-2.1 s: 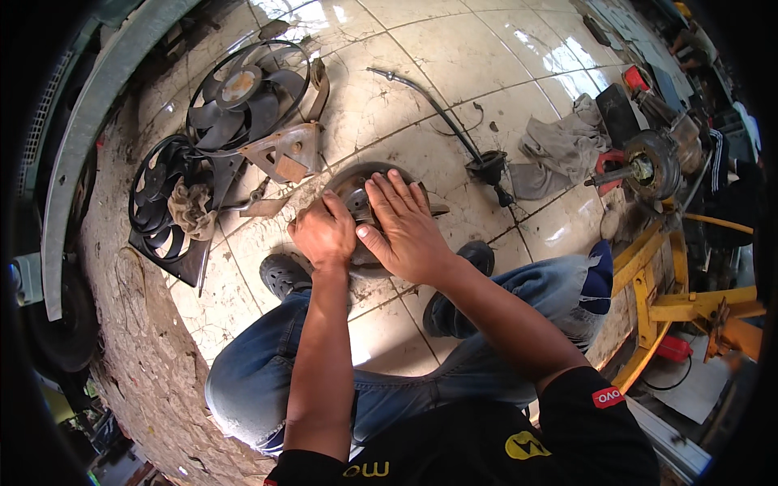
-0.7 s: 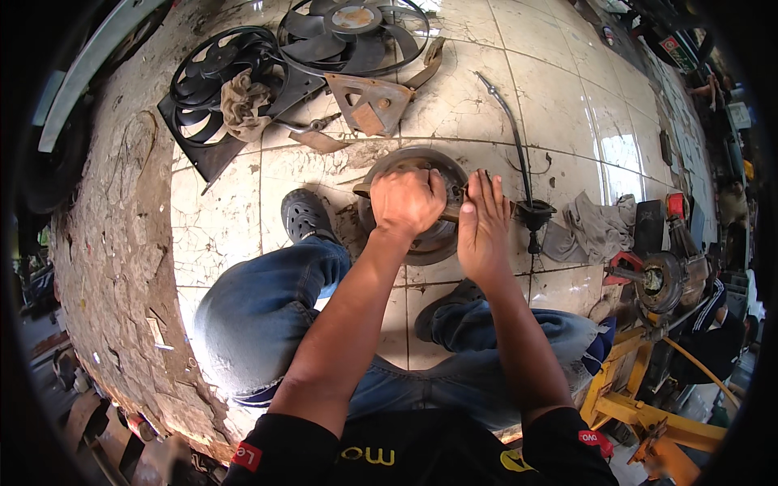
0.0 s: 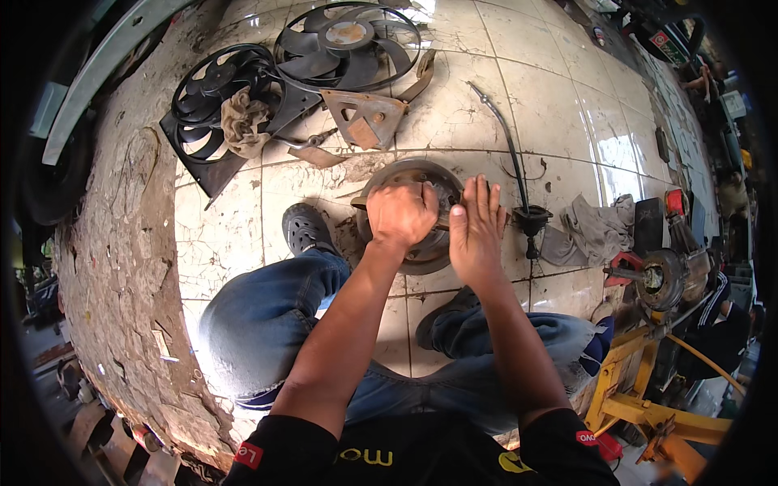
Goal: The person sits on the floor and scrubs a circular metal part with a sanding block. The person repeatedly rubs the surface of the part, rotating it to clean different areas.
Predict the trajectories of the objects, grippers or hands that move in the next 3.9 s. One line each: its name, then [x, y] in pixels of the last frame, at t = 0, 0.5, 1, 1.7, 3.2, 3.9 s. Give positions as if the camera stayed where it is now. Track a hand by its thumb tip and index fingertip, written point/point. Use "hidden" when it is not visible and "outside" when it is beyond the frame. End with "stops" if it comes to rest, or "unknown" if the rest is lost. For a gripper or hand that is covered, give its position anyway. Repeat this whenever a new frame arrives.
brown sandpaper piece: [496, 219] [490, 226] [493, 222] [494, 219] [488, 227] [472, 213]
right hand: [456, 208]/[473, 181] [435, 224]/[461, 192] [450, 205]/[474, 184] [450, 206]/[474, 184] [432, 227]/[460, 193] [490, 199]/[476, 185]

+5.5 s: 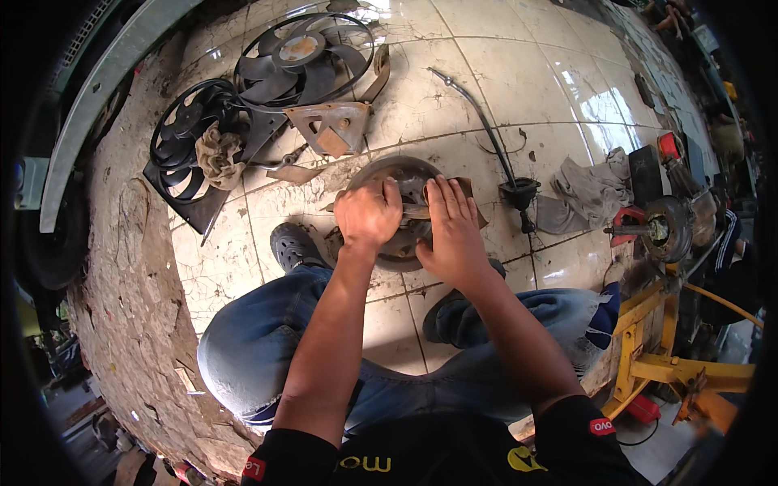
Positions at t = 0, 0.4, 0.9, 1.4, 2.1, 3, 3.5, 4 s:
right hand: [426, 247]/[431, 188] [416, 248]/[432, 183] [418, 242]/[435, 177] [414, 247]/[428, 183] [416, 238]/[433, 177] [411, 248]/[434, 186] [411, 244]/[431, 181] [408, 241]/[433, 176]

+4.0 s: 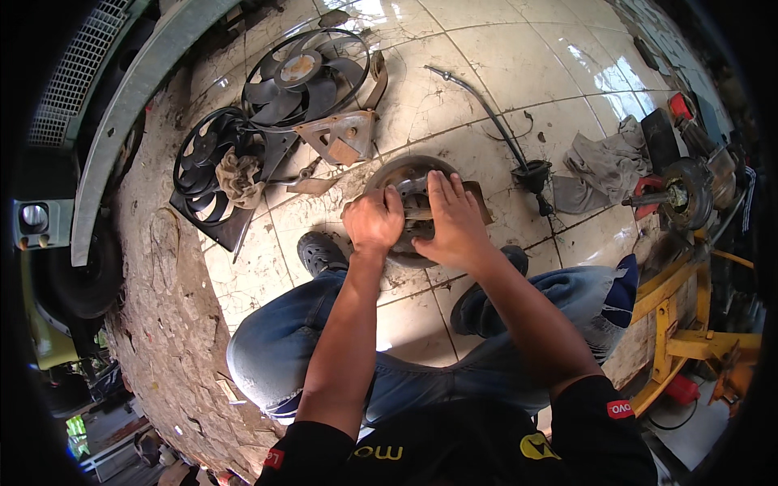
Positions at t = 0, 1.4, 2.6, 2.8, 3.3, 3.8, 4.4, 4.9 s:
left hand: [388, 188]/[387, 202] [380, 190]/[378, 208] [390, 189]/[386, 202] [390, 189]/[386, 204] [398, 189]/[398, 206] stops
right hand: [418, 239]/[434, 173] [404, 256]/[420, 180] [396, 225]/[427, 165] [392, 229]/[418, 170] [426, 193]/[445, 154] [422, 209]/[433, 164] [415, 213]/[428, 168] [428, 183]/[440, 153]

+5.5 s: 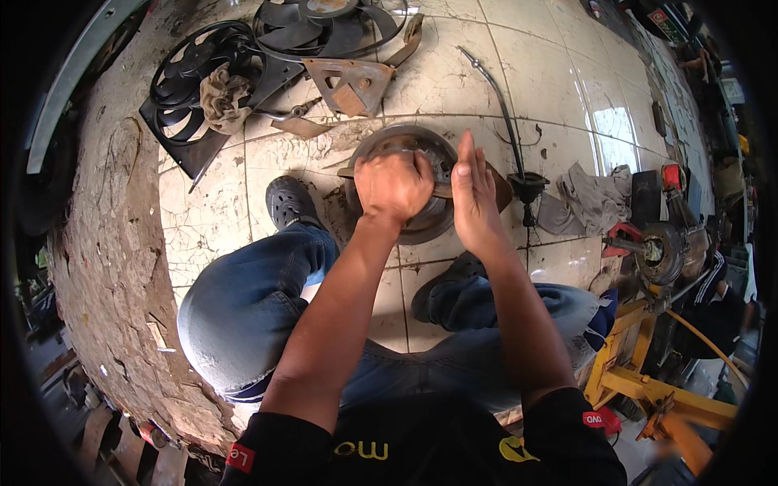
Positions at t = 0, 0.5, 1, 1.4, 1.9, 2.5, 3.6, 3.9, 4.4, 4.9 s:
brown sandpaper piece: [497, 190] [499, 186] [470, 179] [492, 187] [485, 186] [484, 177] [482, 182] [479, 180] [479, 188] [471, 186]
left hand: [417, 154]/[407, 173] [415, 153]/[404, 170] [414, 148]/[402, 163] [415, 142]/[408, 163] [417, 146]/[409, 165] [412, 141]/[400, 158] [416, 147]/[409, 164] [419, 146]/[407, 158] stops
right hand: [458, 168]/[466, 138] [459, 168]/[461, 135] [494, 153]/[477, 137] [472, 191]/[476, 166] [456, 233]/[477, 171] [443, 225]/[466, 164] [448, 223]/[462, 162] [444, 218]/[458, 160] [442, 221]/[457, 164] [441, 226]/[455, 165]

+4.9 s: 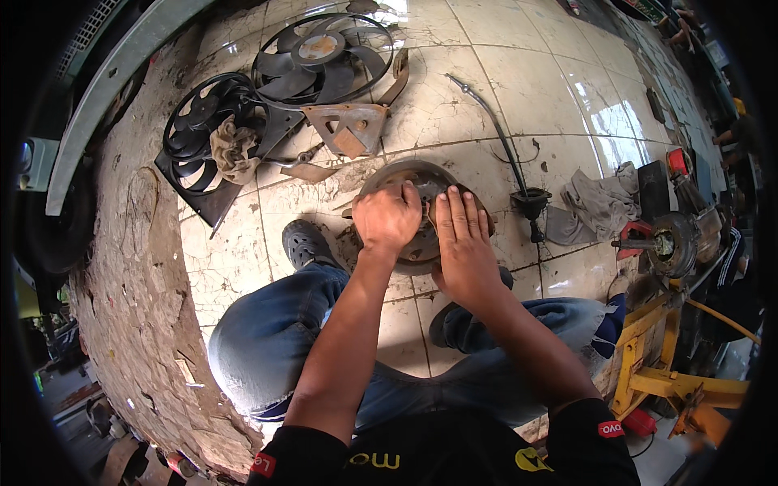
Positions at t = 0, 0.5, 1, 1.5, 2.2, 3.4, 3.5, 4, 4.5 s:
brown sandpaper piece: [464, 213] [469, 205] [469, 207] [469, 211] hidden [471, 210] [469, 197] [470, 206] [467, 206]

